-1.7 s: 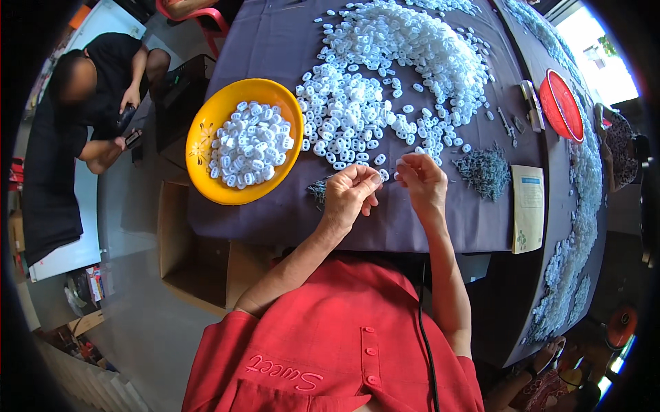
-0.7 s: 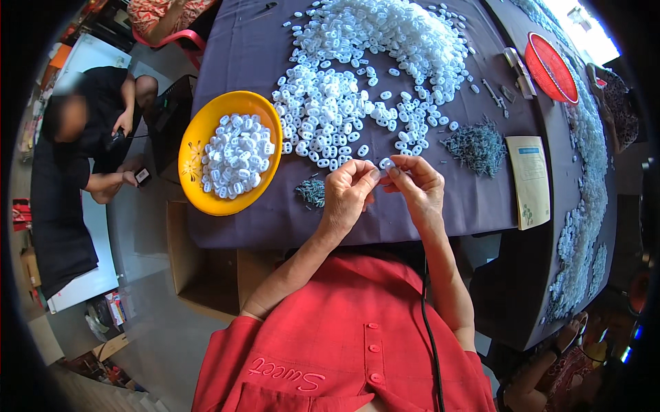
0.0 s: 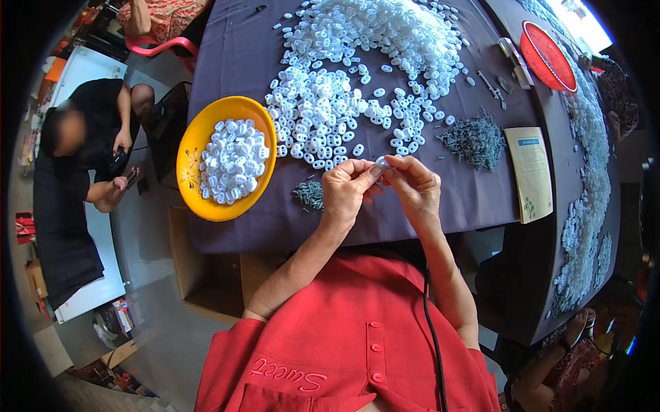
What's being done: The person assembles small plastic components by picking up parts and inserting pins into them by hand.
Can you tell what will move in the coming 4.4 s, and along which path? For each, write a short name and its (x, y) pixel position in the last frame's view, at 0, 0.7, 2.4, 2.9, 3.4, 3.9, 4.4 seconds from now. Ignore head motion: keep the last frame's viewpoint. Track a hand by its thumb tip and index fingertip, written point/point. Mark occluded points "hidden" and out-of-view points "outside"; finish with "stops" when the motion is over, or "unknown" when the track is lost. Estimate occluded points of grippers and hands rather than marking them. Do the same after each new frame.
white oval plastic base: (377, 170) (384, 171) (381, 179) (381, 183) (382, 182) (379, 183) (377, 184)
white oval plastic cap: (383, 163) (387, 168) (382, 178) (382, 182) (383, 181) (380, 182) (378, 183)
left hand: (376, 165)/(377, 166) (382, 167)/(386, 170) (376, 174)/(383, 179) (377, 177)/(383, 182) (377, 176)/(383, 181) (374, 175)/(380, 181) (374, 178)/(377, 186)
right hand: (387, 170)/(385, 161) (391, 178)/(388, 159) (381, 187)/(380, 174) (382, 188)/(381, 175) (380, 187)/(380, 174) stops

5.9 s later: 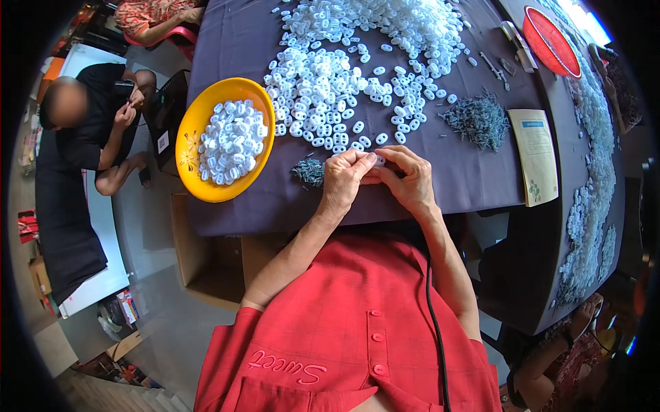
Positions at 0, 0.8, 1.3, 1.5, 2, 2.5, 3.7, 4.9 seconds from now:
white oval plastic base: (378, 162) (373, 156) (370, 158) (370, 157) (359, 160) hidden hidden hidden
white oval plastic cap: (379, 161) (374, 155) (371, 157) (371, 157) (360, 159) hidden hidden hidden
left hand: (372, 154)/(377, 162) (364, 149)/(370, 154) (361, 151)/(366, 157) (361, 151)/(367, 156) (348, 150)/(355, 156) (229, 135)/(234, 144) (389, 111)/(388, 112) (388, 113)/(388, 115)
right hand: (381, 169)/(380, 151) (374, 166)/(374, 150) (369, 167)/(370, 150) (369, 167)/(370, 151) (375, 170)/(370, 159) (449, 136)/(449, 132) (446, 138)/(448, 137) (441, 137)/(440, 134)

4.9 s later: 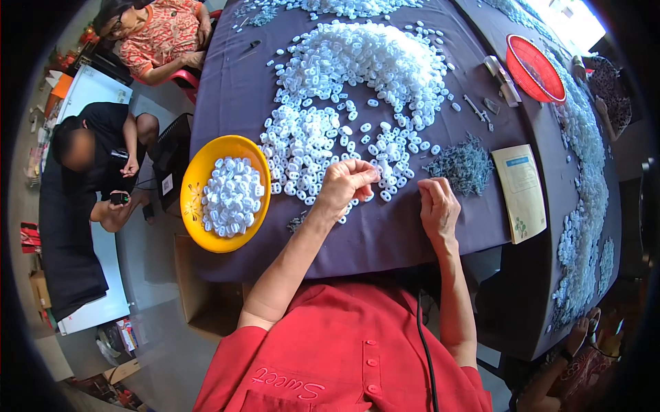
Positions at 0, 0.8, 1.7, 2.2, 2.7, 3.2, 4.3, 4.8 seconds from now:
white oval plastic base: (375, 171) (384, 213) (379, 212) (378, 215) (379, 215) (378, 220) (369, 215) (369, 218)
small metal pin: hidden (388, 211) (382, 210) (382, 211) (382, 210) (379, 217) (373, 211) (373, 212)
left hand: (373, 171)/(374, 172) (381, 213)/(384, 208) (374, 209)/(378, 211) (378, 211)/(379, 215) (378, 213)/(381, 213) (377, 218)/(380, 217) (365, 212)/(368, 212) (365, 212)/(368, 212)
right hand: (425, 188)/(424, 185) (391, 204)/(386, 202) (385, 215)/(385, 202) (385, 217)/(386, 203) (386, 214)/(387, 204) (386, 217)/(386, 209) (397, 201)/(395, 196) (386, 197)/(387, 191)

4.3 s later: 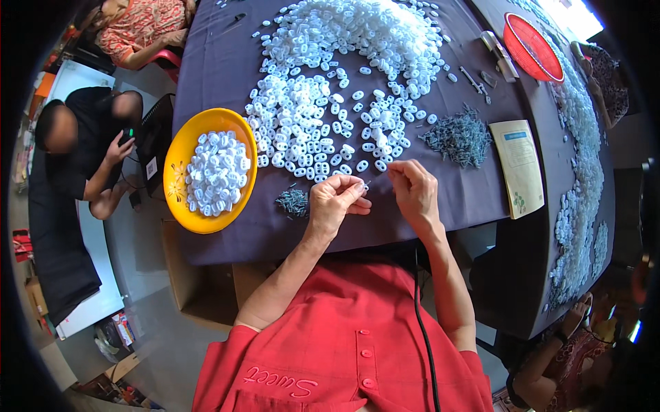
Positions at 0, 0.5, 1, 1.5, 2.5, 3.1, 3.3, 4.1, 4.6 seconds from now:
white oval plastic base: (364, 187) (364, 190) (370, 189) (371, 187) (368, 183) (371, 174) (373, 173) (374, 178) (368, 178)
white oval plastic cap: hidden (381, 164) (391, 178) (386, 178) (375, 178) (378, 169) (379, 169) (376, 177) (370, 178)
left hand: (360, 184)/(362, 184) (360, 184)/(362, 184) (366, 183)/(368, 186) (368, 183)/(368, 183) (368, 180)/(371, 183) (369, 170)/(373, 170) (369, 169)/(372, 170) (368, 171)/(376, 176) (363, 172)/(370, 178)
right hand: (393, 173)/(391, 167) (382, 168)/(383, 161) (392, 184)/(392, 176) (390, 180)/(384, 172) (378, 185)/(377, 174) (377, 181)/(378, 163) (375, 182)/(378, 162) (374, 186)/(375, 168) (369, 188)/(368, 170)

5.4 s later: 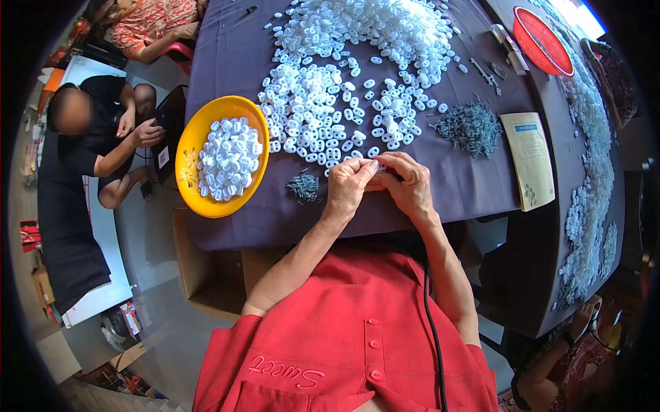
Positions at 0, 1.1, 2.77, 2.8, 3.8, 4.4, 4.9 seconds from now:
white oval plastic base: (379, 168) (376, 168) (374, 168) (374, 167) (236, 159) hidden hidden
white oval plastic cap: (381, 167) (378, 168) (375, 168) (375, 167) (236, 159) hidden hidden
left hand: (374, 162)/(380, 166) (368, 161)/(374, 166) (366, 160)/(372, 168) (366, 160)/(372, 168) (236, 157)/(241, 161) (266, 150)/(266, 156) (358, 120)/(359, 115)
right hand: (383, 173)/(380, 158) (375, 177)/(377, 158) (378, 175)/(377, 158) (378, 175)/(377, 158) (448, 144)/(450, 145) stops

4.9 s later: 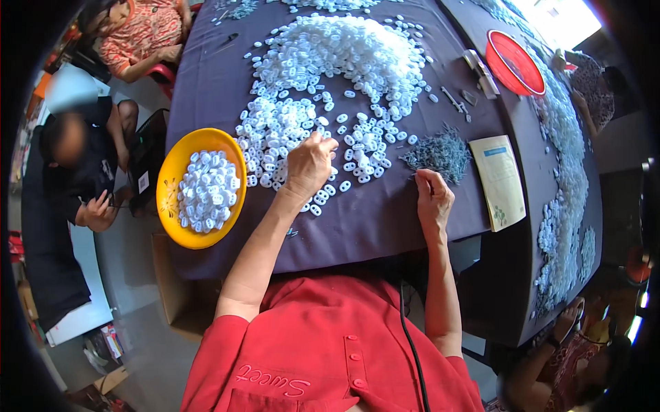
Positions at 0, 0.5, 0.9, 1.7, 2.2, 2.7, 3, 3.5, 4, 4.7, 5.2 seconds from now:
white oval plastic base: hidden hidden (329, 133) (346, 186) (353, 202) (341, 199) (343, 202) (345, 203) (350, 206) (347, 206) (330, 198)
small metal pin: hidden hidden hidden (351, 185) (357, 198) (348, 202) (349, 202) (350, 203) (354, 203) (350, 204) (333, 195)
left hand: (333, 153)/(334, 148) (330, 151)/(329, 148) (333, 153)/(335, 149) (343, 186)/(345, 183) (350, 203)/(351, 197) (339, 196)/(340, 196) (340, 197)/(341, 196) (343, 200)/(345, 199) (348, 204)/(350, 204) (345, 200)/(348, 201) (330, 201)/(330, 194)
right hand: (422, 176)/(421, 174) (425, 179)/(426, 176) (415, 182)/(414, 177) (354, 188)/(353, 184) (362, 193)/(358, 193) (355, 202)/(352, 195) (352, 204)/(351, 196) (352, 207)/(350, 199) (357, 209)/(355, 202) (355, 206)/(354, 204) (346, 176)/(345, 172)

